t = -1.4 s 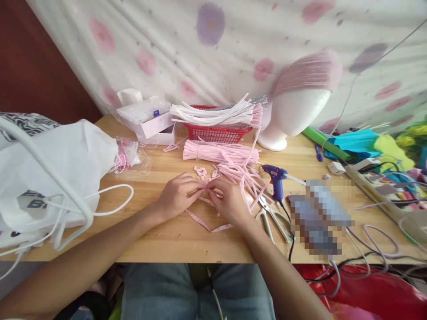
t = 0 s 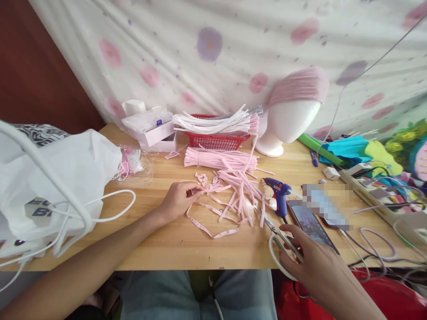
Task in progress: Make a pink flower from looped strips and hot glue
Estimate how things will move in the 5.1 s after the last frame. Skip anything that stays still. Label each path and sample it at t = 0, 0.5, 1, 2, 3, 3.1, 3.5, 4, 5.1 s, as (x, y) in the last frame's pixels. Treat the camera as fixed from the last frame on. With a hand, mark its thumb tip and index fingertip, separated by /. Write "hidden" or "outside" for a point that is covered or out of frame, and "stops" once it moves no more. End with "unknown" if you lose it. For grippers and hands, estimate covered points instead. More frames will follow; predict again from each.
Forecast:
scissors with pale green handles: (278, 236) (288, 261) (228, 240) (217, 224) (219, 226) (218, 226) (218, 224) (238, 231) (251, 218)
long pink printed ribbon: (213, 237) (213, 237) (213, 235) (205, 228) (204, 228) (202, 227) (205, 229) (212, 236) (212, 236)
left hand: (203, 192)/(203, 194) (201, 190)/(201, 194) (205, 190)/(203, 194) (207, 194)/(204, 194) (209, 198)/(206, 200) (209, 198)/(207, 201) (210, 201)/(207, 204) (206, 189)/(204, 189) (208, 190)/(207, 191)
right hand: (277, 243)/(277, 230) (284, 270)/(275, 250) (222, 234)/(218, 239) (205, 226)/(211, 233) (205, 226)/(210, 231) (205, 227)/(209, 228) (204, 224)/(211, 232) (229, 234)/(233, 231) (210, 190)/(202, 190)

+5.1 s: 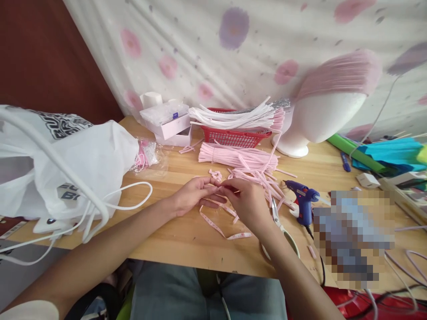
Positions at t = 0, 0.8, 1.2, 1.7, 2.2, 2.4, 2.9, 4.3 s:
small pink ribbon bow: (220, 188) (221, 192) (222, 192) (223, 197) (223, 195) (222, 193) (222, 192) (223, 196)
left hand: (224, 190)/(222, 190) (223, 199)/(223, 199) (226, 194)/(223, 193) (228, 202)/(221, 196) (222, 196)/(225, 193) (221, 196)/(223, 196) (226, 194)/(221, 195) (225, 196)/(222, 199)
right hand: (225, 189)/(217, 189) (225, 198)/(222, 201) (224, 201)/(220, 196) (226, 199)/(223, 202) (224, 196)/(220, 198) (223, 196)/(220, 196) (226, 197)/(220, 194) (224, 198)/(219, 201)

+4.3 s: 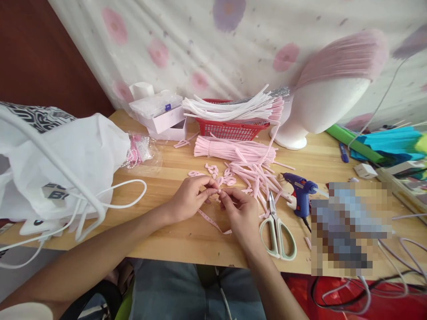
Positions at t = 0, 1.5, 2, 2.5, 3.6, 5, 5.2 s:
small pink ribbon bow: (219, 190) (215, 190) (215, 193) (218, 194) (219, 195) (222, 199) (221, 198)
left hand: (221, 191)/(218, 193) (219, 189)/(211, 198) (222, 190)/(208, 198) (218, 190)/(211, 200) (223, 194)/(215, 204) (221, 199)/(225, 200) (221, 198)/(223, 200)
right hand: (221, 192)/(215, 196) (219, 193)/(217, 193) (219, 199)/(214, 206) (219, 198)/(220, 204) (221, 197)/(220, 205) stops

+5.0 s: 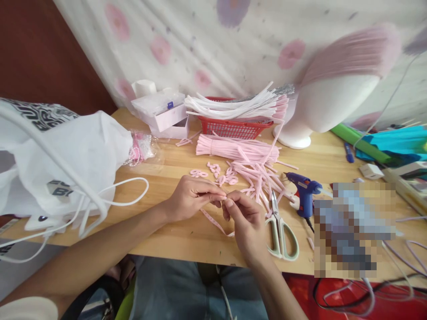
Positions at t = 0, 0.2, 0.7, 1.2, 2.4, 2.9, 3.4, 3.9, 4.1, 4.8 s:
small pink ribbon bow: (225, 198) (224, 197) (229, 195) (227, 193) (229, 191) (205, 175) (200, 174) (219, 172) stops
looped pink pipe cleaner: hidden hidden hidden hidden hidden hidden hidden hidden (259, 169) (235, 171)
left hand: (223, 198)/(227, 199) (224, 197)/(226, 199) (229, 195)/(226, 197) (231, 197)/(226, 199) (230, 195)/(229, 196) (208, 182)/(206, 185) (204, 174)/(206, 179) (215, 191)/(211, 196) (215, 199)/(210, 210) (236, 181)/(235, 184)
right hand: (226, 199)/(223, 208) (227, 199)/(223, 207) (228, 198)/(224, 205) (227, 197)/(222, 203) (229, 195)/(225, 204) (215, 208)/(215, 209) (215, 223)/(212, 229) (274, 184)/(269, 181) (264, 175)/(259, 171) (243, 189)/(239, 188)

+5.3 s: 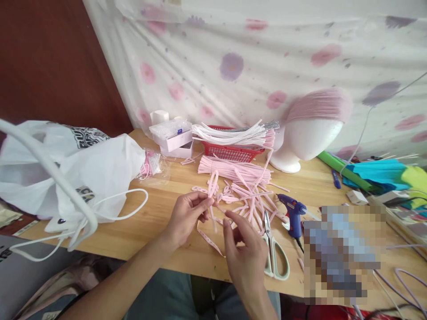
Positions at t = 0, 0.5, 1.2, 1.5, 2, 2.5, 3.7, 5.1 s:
looped pink pipe cleaner: (213, 188) (211, 183) (209, 193) (210, 195) (213, 199) (209, 195) (211, 197) (203, 196)
looped pink pipe cleaner: hidden hidden (240, 214) (215, 214) (233, 206) (218, 202) (231, 200) (228, 233)
left hand: (218, 200)/(214, 206) (213, 192)/(212, 194) (216, 208)/(214, 209) (216, 211)/(214, 218) (213, 215)/(215, 219) (215, 216)/(217, 219) (218, 217)/(218, 229) (210, 213)/(209, 220)
right hand: (230, 221)/(227, 214) (271, 241)/(274, 236) (247, 209)/(246, 216) (223, 221)/(220, 234) (222, 220)/(216, 227) (219, 223)/(209, 227) (227, 221)/(217, 218) (290, 217)/(300, 224)

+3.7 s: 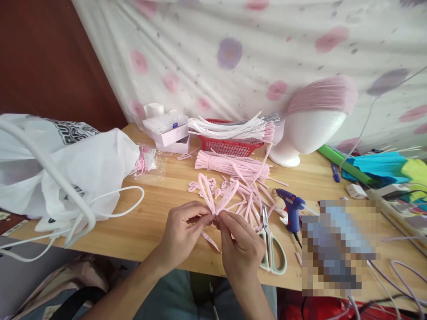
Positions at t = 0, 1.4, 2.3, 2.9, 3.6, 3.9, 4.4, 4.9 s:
blue hot glue gun: (292, 202) (292, 203) (271, 215) (242, 231) stops
looped pink pipe cleaner: (207, 194) (198, 193) (201, 193) (202, 191) stops
looped pink pipe cleaner: (227, 196) (224, 231) stops
left hand: (213, 214)/(214, 227) (205, 210)/(205, 217) stops
right hand: (223, 218)/(213, 216) (288, 212)/(298, 219) unknown

